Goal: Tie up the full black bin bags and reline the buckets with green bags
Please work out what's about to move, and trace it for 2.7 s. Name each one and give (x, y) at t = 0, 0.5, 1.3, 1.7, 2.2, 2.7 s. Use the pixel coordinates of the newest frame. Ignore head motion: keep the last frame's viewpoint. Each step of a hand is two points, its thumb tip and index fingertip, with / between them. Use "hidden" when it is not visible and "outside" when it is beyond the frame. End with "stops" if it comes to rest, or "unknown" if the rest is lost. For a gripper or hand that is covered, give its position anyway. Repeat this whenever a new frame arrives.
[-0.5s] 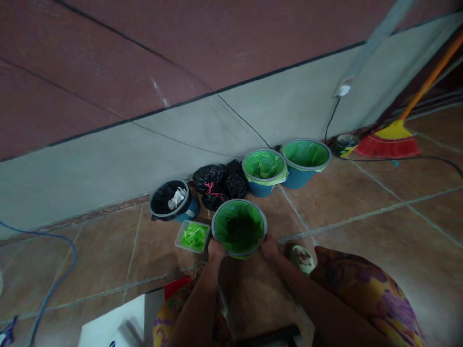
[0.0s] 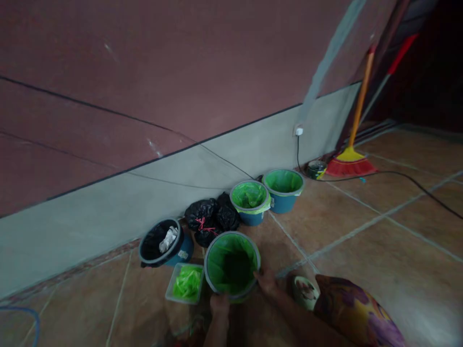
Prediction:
blue bucket with green liner and grey rim: (253, 254) (277, 241) (320, 212) (320, 213) (318, 215) (316, 220)

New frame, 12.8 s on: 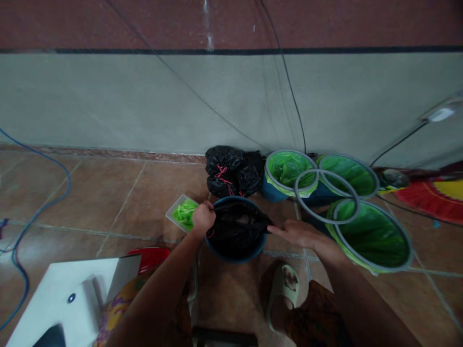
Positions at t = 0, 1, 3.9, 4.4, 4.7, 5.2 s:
left hand: (209, 212)/(213, 210) (202, 217)/(201, 216) unknown
right hand: (268, 228)/(286, 243) (243, 216)/(240, 210) (266, 218)/(265, 217) (277, 207)/(280, 205) (275, 209)/(276, 207) (263, 205)/(261, 210)

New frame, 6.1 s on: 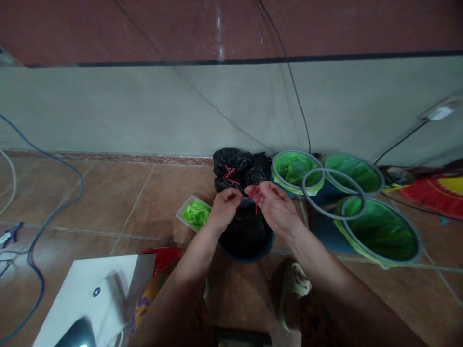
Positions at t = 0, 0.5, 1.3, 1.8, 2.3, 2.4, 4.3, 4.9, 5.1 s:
left hand: (244, 196)/(242, 201) (247, 190)/(246, 192) (243, 206)/(247, 214) (239, 202)/(243, 206) (239, 204)/(244, 210) (242, 205)/(246, 212) (244, 218)/(253, 216) (245, 216)/(250, 220) (243, 215)/(247, 219)
right hand: (263, 183)/(261, 191) (237, 210)/(239, 196) (255, 191)/(253, 194) (262, 221)/(267, 226) (250, 208)/(250, 217) (248, 209)/(247, 217) unknown

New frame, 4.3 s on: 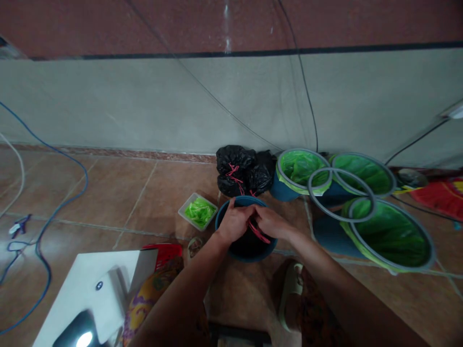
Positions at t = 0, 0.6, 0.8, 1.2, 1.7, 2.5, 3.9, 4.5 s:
left hand: (247, 217)/(257, 216) (248, 215)/(253, 219) (246, 214)/(250, 218) (249, 208)/(248, 210) (249, 206)/(245, 210) (251, 208)/(247, 211) (252, 212)/(252, 218) (255, 217)/(252, 215)

